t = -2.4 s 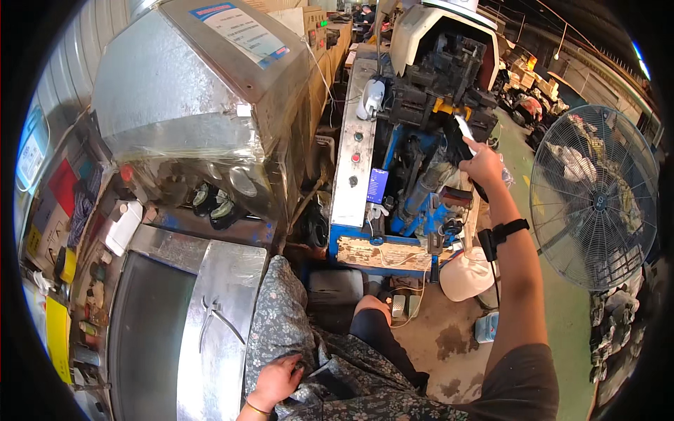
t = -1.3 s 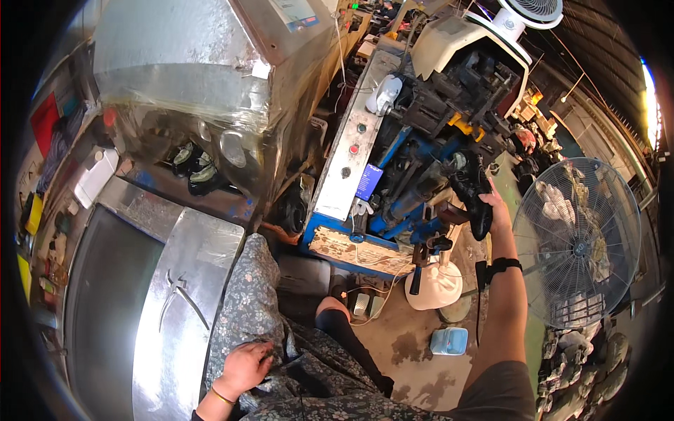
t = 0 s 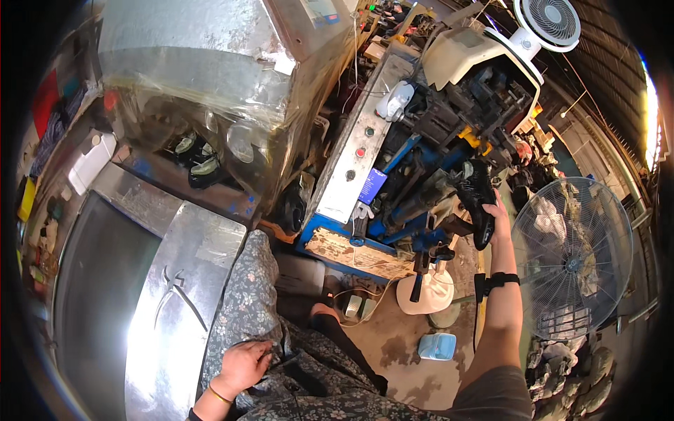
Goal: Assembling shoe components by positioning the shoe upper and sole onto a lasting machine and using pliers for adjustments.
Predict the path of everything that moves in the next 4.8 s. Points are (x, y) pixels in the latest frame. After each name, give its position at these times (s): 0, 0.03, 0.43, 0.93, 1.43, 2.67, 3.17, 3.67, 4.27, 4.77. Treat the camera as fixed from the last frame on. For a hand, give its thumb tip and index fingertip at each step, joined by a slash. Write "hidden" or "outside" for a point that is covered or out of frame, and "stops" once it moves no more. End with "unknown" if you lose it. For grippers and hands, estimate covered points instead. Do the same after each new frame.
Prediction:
black patent shoe on a last: (477, 200) (477, 199) (481, 194) (466, 171) (473, 159) (476, 149) hidden hidden (479, 153) (474, 193)
left hand: (271, 357)/(271, 347) (271, 357)/(271, 347) (270, 354)/(270, 344) (269, 353)/(269, 345) (259, 351)/(256, 341) (253, 359)/(250, 348) (273, 359)/(270, 343) (261, 368)/(262, 353) (255, 370)/(252, 357) (269, 367)/(268, 354)
right hand: (485, 207)/(490, 188) (485, 207)/(490, 188) (484, 204)/(489, 182) (459, 203)/(471, 177) (453, 177)/(466, 160) (459, 158)/(472, 143) unknown

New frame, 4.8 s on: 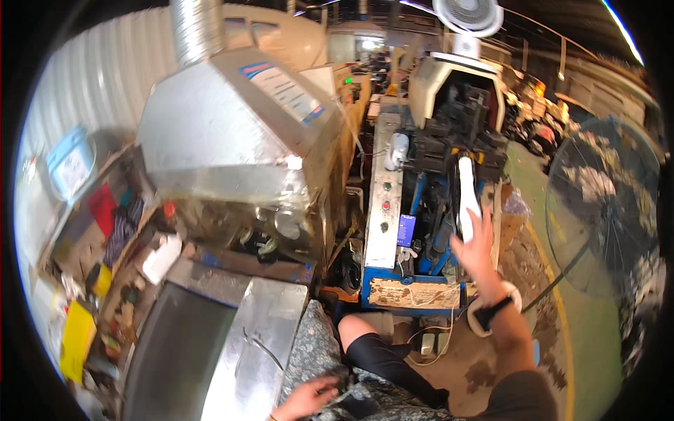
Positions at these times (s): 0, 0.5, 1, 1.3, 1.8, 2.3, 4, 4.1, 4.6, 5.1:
black patent shoe on a last: (465, 198) (300, 379) (295, 407) (273, 403) (253, 263) (227, 256) stops
black patent shoe on a last: hidden outside outside outside outside outside (302, 378) (299, 382) (305, 371) (299, 374)
left hand: (335, 387)/(335, 379) (263, 364)/(273, 355) (237, 407)/(255, 398) (234, 395)/(235, 389) outside outside (305, 354)/(293, 339) (302, 359)/(296, 345) (312, 355)/(305, 342) (292, 358)/(291, 362)
right hand: (456, 237)/(469, 210) (319, 384)/(290, 347) (335, 416)/(314, 392) outside/(294, 397) (259, 286)/(258, 274) (341, 353)/(338, 347) (342, 372)/(341, 373) (340, 358)/(337, 368) (328, 364)/(336, 353) (319, 370)/(322, 358)

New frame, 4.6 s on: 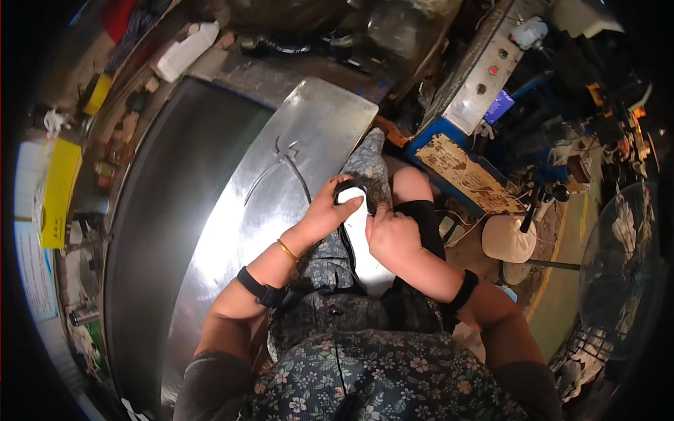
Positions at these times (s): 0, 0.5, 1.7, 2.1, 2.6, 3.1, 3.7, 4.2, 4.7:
black patent shoe on a last: (363, 237) (350, 235) (356, 251) (329, 243) (607, 150) (600, 140) (606, 135) hidden hidden
left hand: (361, 202)/(354, 180) (329, 196)/(322, 199) (344, 169)/(354, 175) (282, 187)/(291, 177) (343, 239)/(349, 233) (339, 227)/(345, 224) (343, 223)/(349, 222) (253, 270)/(234, 263) (253, 273)/(226, 265)
right hand: (371, 220)/(385, 208) (362, 226)/(365, 208) (367, 166)/(366, 160) (360, 260)/(357, 214) (590, 152)/(604, 142) (585, 148)/(594, 136) (577, 138)/(591, 130) (463, 91)/(457, 61) (313, 194)/(300, 173)

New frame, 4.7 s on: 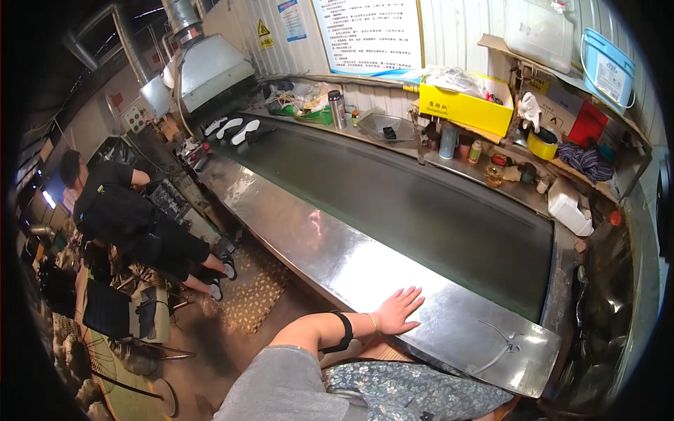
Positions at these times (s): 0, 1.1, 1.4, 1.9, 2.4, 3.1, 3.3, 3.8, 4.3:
black patent shoe on a last: hidden hidden hidden hidden hidden (464, 380) (458, 407) (553, 391) (573, 364)
black patent shoe on a last: hidden hidden (177, 157) (177, 157) (177, 157) (177, 157) (177, 157) (177, 157) (325, 239)
right hand: (491, 375)/(503, 361) (476, 366)/(493, 350) (472, 360)/(489, 343) (467, 360)/(487, 342) (463, 359)/(485, 341) (442, 414)/(484, 405) outside/(490, 411) (536, 420)/(542, 420) (486, 413)/(489, 408)

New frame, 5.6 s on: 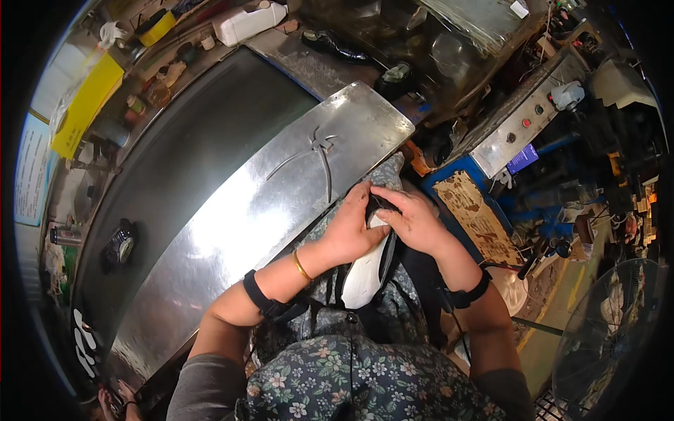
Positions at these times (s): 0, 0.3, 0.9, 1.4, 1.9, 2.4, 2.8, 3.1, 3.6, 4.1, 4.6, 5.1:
black patent shoe on a last: (369, 261) (366, 250) (365, 260) (372, 247) (361, 244) (371, 280) (364, 277) (371, 273) (367, 278) (381, 268) (374, 267) (379, 276)
metal lasting pliers: (313, 156) (313, 156) (313, 156) (313, 156) (313, 156) (315, 150) (304, 148) (431, 199) (401, 272) (387, 266) (382, 272) (390, 294)
left hand: (384, 228)/(367, 180) (380, 219)/(371, 174) (372, 219)/(371, 205) (349, 192)/(359, 188) (368, 246)/(348, 217) (374, 292)/(359, 262) (362, 280)/(358, 261) (361, 279)/(356, 257) (352, 264)/(332, 272) (361, 281)/(347, 265) (356, 276)/(353, 251) (383, 272)/(362, 257)
right hand: (382, 214)/(377, 191) (379, 222)/(384, 195) (378, 234)/(370, 249) (382, 245)/(387, 223) (371, 234)/(386, 221) (296, 171)/(321, 164) (313, 162)/(318, 159) (426, 241)/(425, 252) (418, 301)/(412, 304) (410, 292)/(419, 297) (393, 298)/(400, 290) (403, 315)/(410, 308)

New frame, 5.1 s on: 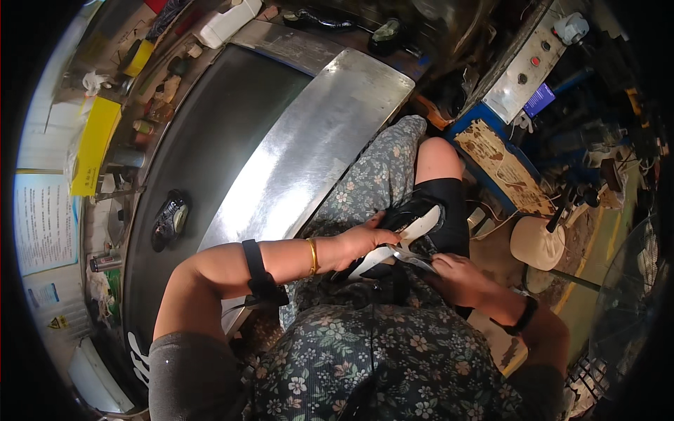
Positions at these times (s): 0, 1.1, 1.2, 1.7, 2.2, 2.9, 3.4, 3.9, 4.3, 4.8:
black patent shoe on a last: (398, 240) (299, 173) (278, 155) (512, 114) (633, 143) (629, 136) (635, 109) hidden hidden hidden
black patent shoe on a last: (171, 220) (171, 220) (171, 220) (171, 220) (171, 220) (171, 220) (171, 220) (187, 189) (193, 177) (319, 168)
metal lasting pliers: (411, 258) (372, 95) (347, 109) (326, 113) (326, 113) (326, 113) (326, 113) (326, 113) (326, 113) hidden
left hand: (401, 236)/(383, 222) (313, 235)/(279, 177) (301, 225)/(255, 171) (369, 273)/(383, 246) (375, 259)/(381, 240) (378, 258)/(381, 237) (340, 235)/(341, 219) (183, 218)/(165, 213) (202, 202)/(190, 203) (299, 197)/(331, 192)
right hand: (427, 277)/(434, 270) (367, 117)/(380, 107) (342, 125)/(353, 104) (516, 171)/(537, 125) (625, 157)/(636, 139) (613, 141)/(626, 130) (625, 118)/(631, 110) unknown

